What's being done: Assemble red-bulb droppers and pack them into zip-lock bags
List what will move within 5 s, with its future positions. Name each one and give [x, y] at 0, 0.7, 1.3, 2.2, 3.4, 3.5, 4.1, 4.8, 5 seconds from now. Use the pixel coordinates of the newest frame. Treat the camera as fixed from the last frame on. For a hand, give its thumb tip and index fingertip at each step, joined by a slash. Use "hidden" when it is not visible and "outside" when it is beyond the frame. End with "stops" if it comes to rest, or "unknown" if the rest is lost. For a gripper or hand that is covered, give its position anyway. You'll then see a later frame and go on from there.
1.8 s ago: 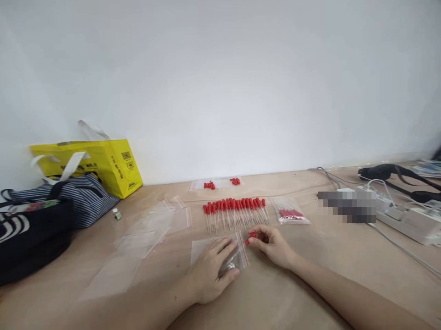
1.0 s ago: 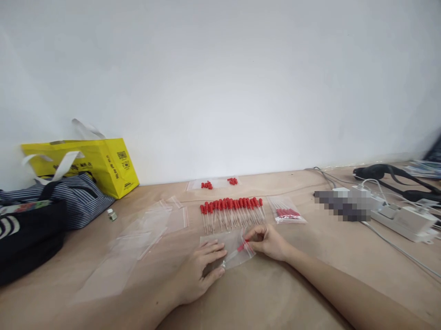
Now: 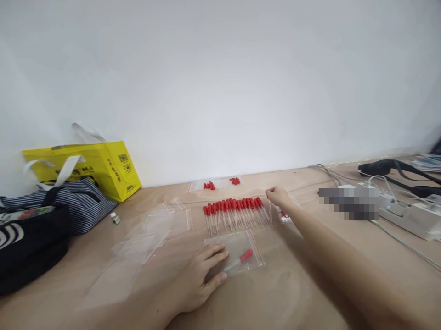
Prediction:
red-bulb dropper: [270, 207] [262, 229] [248, 238] [234, 256] [232, 257] [232, 257] [232, 257] hidden hidden
red-bulb dropper: hidden hidden hidden [263, 211] [267, 218] [266, 225] [263, 226] [233, 252] [233, 252]
left hand: [224, 277]/[230, 256] [225, 275]/[230, 250] [225, 276]/[229, 247] [225, 268]/[231, 250] [222, 272]/[230, 255] [222, 272]/[230, 255] [221, 271]/[227, 248] [222, 272]/[228, 247] [224, 274]/[232, 250]
right hand: [265, 191]/[265, 192] [272, 211]/[273, 212] [257, 223]/[261, 226] [251, 248]/[250, 252] [268, 204]/[271, 201] [270, 211]/[274, 204] [268, 216]/[272, 214] [258, 226]/[256, 231] [266, 207]/[266, 205]

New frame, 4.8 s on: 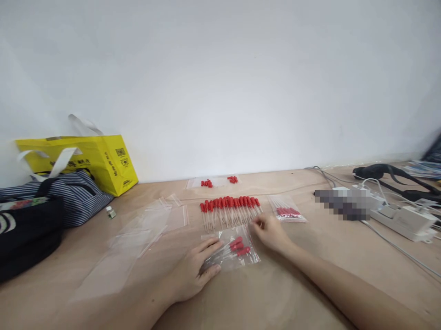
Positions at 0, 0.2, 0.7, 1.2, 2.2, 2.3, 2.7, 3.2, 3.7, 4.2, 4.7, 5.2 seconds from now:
red-bulb dropper: [260, 210] [260, 210] [263, 203] [264, 229] [233, 249] [232, 253] [232, 253] [232, 253] [232, 253] [232, 253] hidden hidden
red-bulb dropper: hidden hidden hidden hidden hidden hidden hidden [256, 210] [268, 208] [261, 232] [252, 241] [239, 255]
right hand: [254, 224]/[251, 228] [262, 205]/[263, 204] [260, 197]/[262, 190] [265, 216]/[268, 212] [245, 244]/[248, 242] [244, 245]/[246, 248] [252, 228]/[249, 228] [253, 195]/[253, 194] [273, 191]/[272, 191] [271, 212]/[270, 212] [260, 224]/[262, 226] [250, 251]/[249, 251]

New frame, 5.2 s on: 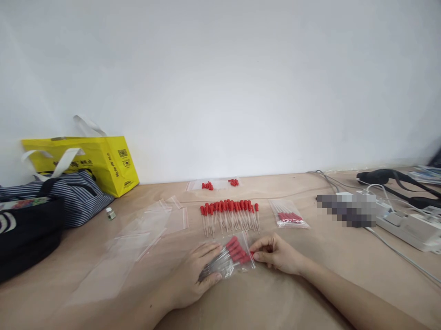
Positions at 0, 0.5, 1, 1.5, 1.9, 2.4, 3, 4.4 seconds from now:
clear zip-lock bag: [226, 257] [225, 258] [225, 260] [225, 262] [225, 264] [222, 259] [214, 256] [212, 253]
left hand: [219, 277]/[225, 250] [219, 277]/[225, 249] [219, 277]/[226, 250] [219, 276]/[225, 250] [213, 267]/[224, 250] [215, 285]/[224, 284] [215, 273]/[225, 271] [199, 275]/[207, 268]
right hand: [251, 257]/[250, 258] [246, 258]/[252, 264] [247, 268]/[251, 273] [245, 276]/[251, 265] [250, 262]/[241, 262] [244, 263]/[242, 262] [231, 272]/[231, 269] [236, 267]/[233, 269]

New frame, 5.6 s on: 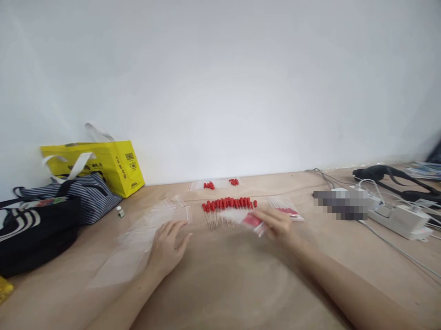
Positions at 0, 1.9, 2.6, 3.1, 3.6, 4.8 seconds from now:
clear zip-lock bag: [244, 219] [280, 204] stops
clear zip-lock bag: hidden [200, 256] [203, 256] [207, 256] [222, 253] [214, 261]
red-bulb dropper: hidden [261, 220] [243, 227] [232, 237] [232, 252] [215, 254]
left hand: [188, 233]/[188, 225] [226, 281]/[226, 255] [222, 279]/[219, 237] [226, 272]/[222, 237] [228, 276]/[226, 233] [195, 292]/[206, 251]
right hand: [266, 221]/[251, 215] [265, 206]/[262, 198] [251, 217]/[254, 216] [240, 230]/[243, 228] [241, 250]/[238, 250] [207, 202]/[210, 203]

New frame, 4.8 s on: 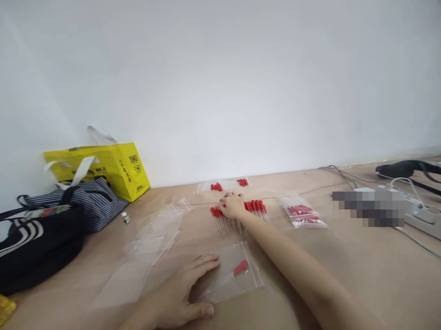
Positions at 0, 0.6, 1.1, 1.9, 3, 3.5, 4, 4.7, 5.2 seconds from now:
clear zip-lock bag: [229, 273] [229, 268] [232, 265] [243, 261] [243, 259] [244, 258] stops
red-bulb dropper: [228, 216] [251, 212] [261, 237] [245, 257] [246, 254] [246, 254] hidden hidden hidden
red-bulb dropper: hidden hidden hidden hidden [207, 214] [250, 227] [251, 230] [285, 237] [258, 255]
red-bulb dropper: hidden hidden hidden hidden [209, 215] [252, 229] [253, 233] stops
red-bulb dropper: hidden hidden hidden hidden [210, 216] [254, 231] [253, 236] stops
left hand: [210, 314]/[219, 263] [216, 295]/[223, 259] [222, 293]/[228, 259] [220, 244]/[222, 235] [211, 217]/[214, 207] [252, 230]/[261, 217] [233, 274]/[244, 258] [232, 275]/[242, 256] [235, 274]/[241, 251]
right hand: [217, 205]/[219, 206] [258, 192]/[257, 199] [275, 219]/[275, 226] [262, 246]/[262, 259] [268, 250]/[262, 254] [274, 232]/[273, 232] [267, 227]/[267, 229] [303, 226]/[300, 227] [273, 253]/[277, 255]

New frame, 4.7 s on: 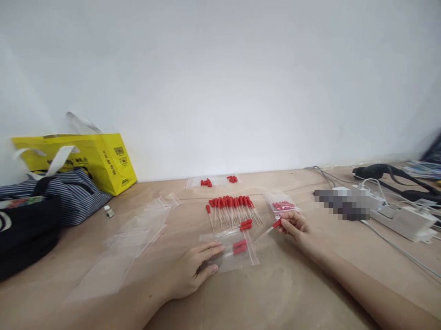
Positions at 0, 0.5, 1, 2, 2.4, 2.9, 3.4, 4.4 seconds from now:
red-bulb dropper: [267, 231] [241, 248] [232, 255] [232, 255] hidden hidden hidden hidden
red-bulb dropper: [237, 227] [237, 227] [238, 227] [269, 228] [252, 231] [229, 244] stops
red-bulb dropper: [238, 231] [238, 231] [238, 231] [238, 231] [238, 231] [238, 230] [239, 229] [277, 231]
left hand: [215, 267]/[226, 249] [218, 266]/[225, 244] [217, 267]/[225, 247] [216, 268]/[225, 248] [216, 269]/[225, 247] [216, 268]/[224, 239] stops
right hand: [283, 221]/[281, 222] [254, 246]/[259, 248] [252, 226]/[250, 228] [285, 222]/[284, 224] [267, 226]/[267, 228] [241, 236]/[242, 231] [242, 231]/[243, 227] [293, 224]/[290, 229]

